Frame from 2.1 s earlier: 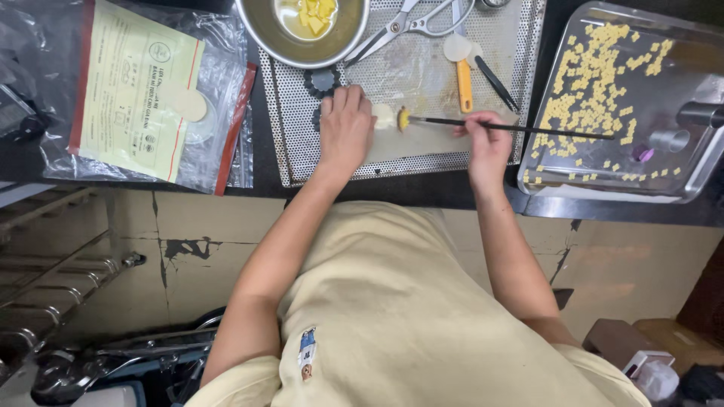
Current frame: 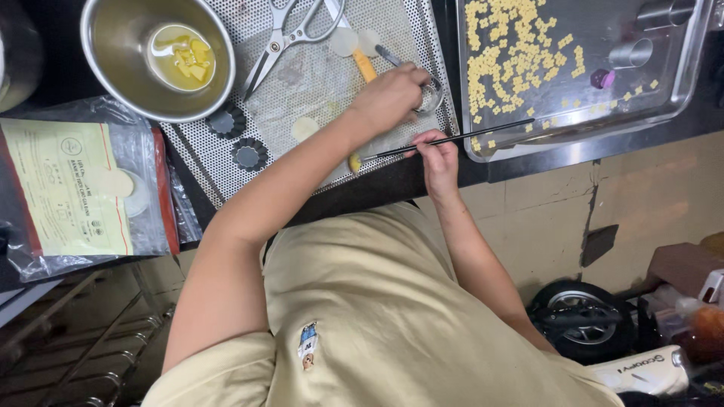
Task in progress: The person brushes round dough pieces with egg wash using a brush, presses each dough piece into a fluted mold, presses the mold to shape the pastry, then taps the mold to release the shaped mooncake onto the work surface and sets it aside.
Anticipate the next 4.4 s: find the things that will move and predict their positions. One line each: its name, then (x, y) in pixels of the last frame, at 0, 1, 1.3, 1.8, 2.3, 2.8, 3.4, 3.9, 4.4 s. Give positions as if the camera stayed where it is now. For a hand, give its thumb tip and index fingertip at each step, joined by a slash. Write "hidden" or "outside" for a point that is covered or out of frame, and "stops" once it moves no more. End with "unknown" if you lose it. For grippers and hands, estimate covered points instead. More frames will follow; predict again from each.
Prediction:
long black-handled pastry brush: (441, 141) (409, 143) (409, 117) (350, 66) (308, 72) stops
dark fluted mold: (249, 154) (251, 152) (252, 151) (248, 160) (257, 167) (253, 167) (257, 165) (256, 165) (244, 180)
round dough piece: (304, 129) (304, 129) (304, 129) (304, 129) (306, 128) (258, 174) (242, 174) (241, 179) (220, 202)
round metal ring cutter: (427, 96) (418, 117) stops
left hand: (416, 113)/(414, 104) (335, 40)/(334, 31) (265, 158)/(257, 149) (266, 172)/(236, 143) (256, 129)/(213, 96) (230, 178)/(228, 162) (257, 172)/(239, 160) (258, 170)/(254, 155) (228, 193)/(234, 174)
right hand: (421, 142)/(417, 141) (387, 141)/(385, 138) (395, 108)/(393, 109) (381, 62)/(394, 47) (321, 128)/(321, 112) (274, 167)/(270, 162) (265, 183)/(238, 151) (262, 188)/(233, 151) (244, 198)/(223, 165)

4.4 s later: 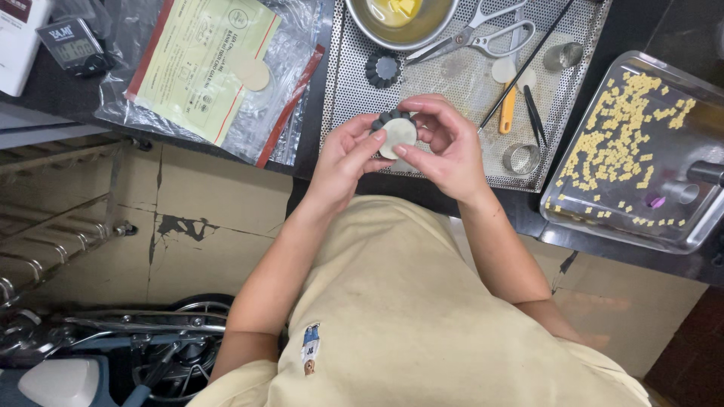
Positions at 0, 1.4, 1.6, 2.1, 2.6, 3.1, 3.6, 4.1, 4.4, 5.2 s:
dark fluted mold: (395, 132) (395, 137) (394, 138) (391, 139) (389, 137) (344, 131) (350, 129) (357, 130) (361, 135) (381, 167)
dark fluted mold: (384, 68) (384, 68) (384, 68) (384, 68) (384, 68) (386, 70) (383, 120) (368, 131) (364, 133) (378, 159)
round dough piece: (397, 138) (398, 144) (397, 147) (395, 150) (393, 143) (344, 134) (350, 131) hidden hidden hidden
left hand: (382, 135)/(389, 122) (370, 135)/(387, 123) (387, 148)/(391, 125) (390, 142)/(394, 126) (390, 148)/(388, 125) (353, 140)/(346, 119) (318, 123)/(340, 115) (334, 125)/(357, 117) (370, 146)/(368, 127) (382, 175)/(377, 166)
right hand: (399, 147)/(406, 109) (397, 154)/(402, 117) (404, 141)/(404, 112) (403, 139)/(402, 115) (417, 124)/(402, 111) (375, 89)/(397, 45) (371, 149)/(387, 95) (360, 162)/(376, 107) (363, 161)/(373, 113) (382, 177)/(383, 162)

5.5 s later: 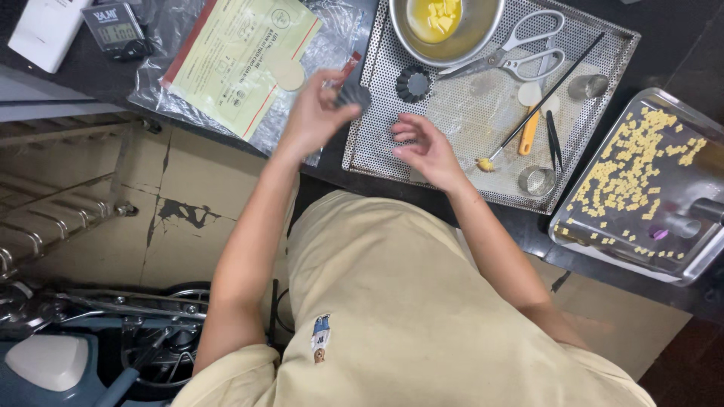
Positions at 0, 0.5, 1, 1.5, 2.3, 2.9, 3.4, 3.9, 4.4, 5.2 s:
dark fluted mold: (354, 97) (321, 21) stops
round dough piece: (288, 75) (288, 75) (264, 72) (375, 110) (536, 125) stops
round dough piece: hidden hidden (291, 74) (291, 74) (294, 75) (350, 86) (378, 102) (384, 116) (427, 122) (467, 103)
round dough piece: hidden hidden hidden hidden hidden hidden hidden hidden (406, 127) (439, 143)
round dough piece: hidden hidden hidden hidden hidden hidden hidden hidden (408, 127) (447, 141)
left hand: (356, 111)/(348, 89) (283, 71)/(269, 43) (276, 64)/(269, 60) (357, 111)/(358, 100) (307, 98)/(293, 78) (343, 104)/(342, 95) (369, 122)/(372, 113) (387, 136)/(388, 126) (391, 137)/(391, 134) (433, 153)/(438, 151)
right hand: (398, 154)/(398, 125) (405, 107)/(435, 71) (399, 101)/(424, 64) (390, 115)/(386, 99) (387, 115)/(389, 107) (356, 115)/(357, 101) (385, 124)/(387, 112) (397, 133)/(395, 123) (445, 120)/(438, 121) (450, 157)/(452, 145)

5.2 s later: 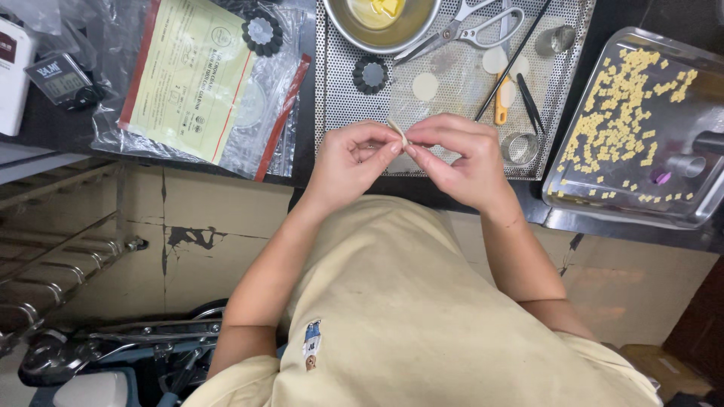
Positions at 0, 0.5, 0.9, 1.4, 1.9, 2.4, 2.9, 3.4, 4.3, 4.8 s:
long black-handled pastry brush: (507, 71) (507, 71) (507, 71) (507, 71) (504, 73) (572, 54) (492, 14) (570, 96) (567, 116) (510, 95)
round dough piece: (399, 135) (399, 140) (399, 132) (456, 108) (444, 97) stops
round dough piece: (397, 135) (397, 140) (398, 131) (404, 141) (417, 126) stops
left hand: (395, 145)/(401, 142) (402, 154)/(401, 147) (402, 148)/(401, 142) (402, 146)/(394, 147) (409, 129)/(408, 112) (426, 110)/(434, 78) (418, 93)/(419, 73) (409, 100)/(408, 89) (384, 114)/(387, 105) (385, 125)/(390, 113)
right hand: (411, 148)/(409, 135) (415, 154)/(410, 142) (411, 146)/(409, 137) (458, 104)/(454, 107) (495, 90)/(502, 96) (505, 36)/(510, 33) (431, 13)/(435, 11) (506, 84)/(506, 85) (501, 104)/(501, 104) (469, 93)/(469, 92)

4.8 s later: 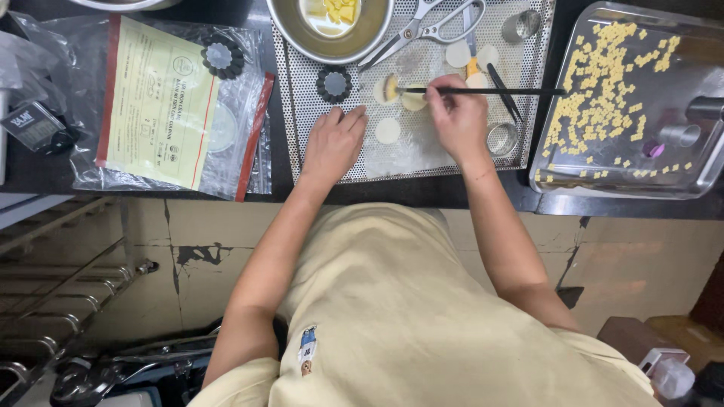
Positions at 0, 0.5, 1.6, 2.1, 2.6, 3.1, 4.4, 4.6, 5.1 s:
long black-handled pastry brush: (475, 90) (501, 92) (502, 123) (475, 137) (556, 109) (418, 67) (514, 95) (558, 91) (506, 113)
round dough piece: (385, 90) (385, 90) (385, 90) (385, 90) (385, 90) (385, 90) (392, 99) (388, 106) (388, 106)
left hand: (360, 133)/(364, 119) (361, 132)/(363, 120) (366, 144)/(366, 126) (364, 144)/(370, 127) (384, 127)/(380, 120) (386, 143)/(390, 132) (381, 116)/(387, 105) (377, 127)/(380, 112) (370, 122)/(374, 102)
right hand: (439, 91)/(439, 90) (445, 91)/(443, 90) (444, 124)/(443, 124) (440, 131)/(440, 128) (504, 108)/(494, 113) (417, 99)/(427, 87) (503, 85)/(491, 88) (502, 80)/(492, 80) (477, 100)/(472, 101)

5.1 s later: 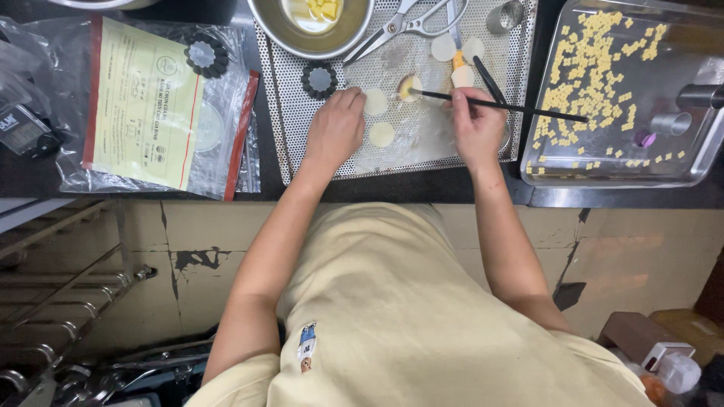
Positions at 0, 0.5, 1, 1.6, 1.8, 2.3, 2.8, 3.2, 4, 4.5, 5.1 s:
long black-handled pastry brush: (493, 105) (466, 159) (476, 160) (434, 96) (433, 135) (438, 158) (433, 188) (435, 200) (476, 59) stops
dark fluted mold: (319, 80) (319, 80) (319, 80) (319, 80) (319, 80) (319, 80) (319, 80) (319, 80) (310, 99) (317, 104) (317, 104)
left hand: (359, 118)/(362, 98) (357, 115)/(361, 99) (356, 118)/(360, 101) (346, 126)/(352, 107) (342, 124)/(351, 105) (342, 124)/(350, 105) (350, 126)/(351, 103) (355, 132)/(351, 104) (328, 115)/(307, 78) (233, 65)/(191, 25) (265, 93)/(238, 62)
right hand: (465, 93)/(460, 95) (439, 136)/(438, 131) (444, 128)/(441, 124) (403, 78)/(401, 74) (414, 126)/(411, 122) (409, 140)/(406, 135) (413, 167)/(411, 162) (416, 176)/(414, 172) (494, 48)/(478, 35) (377, 146)/(385, 119) (390, 132)/(393, 126)

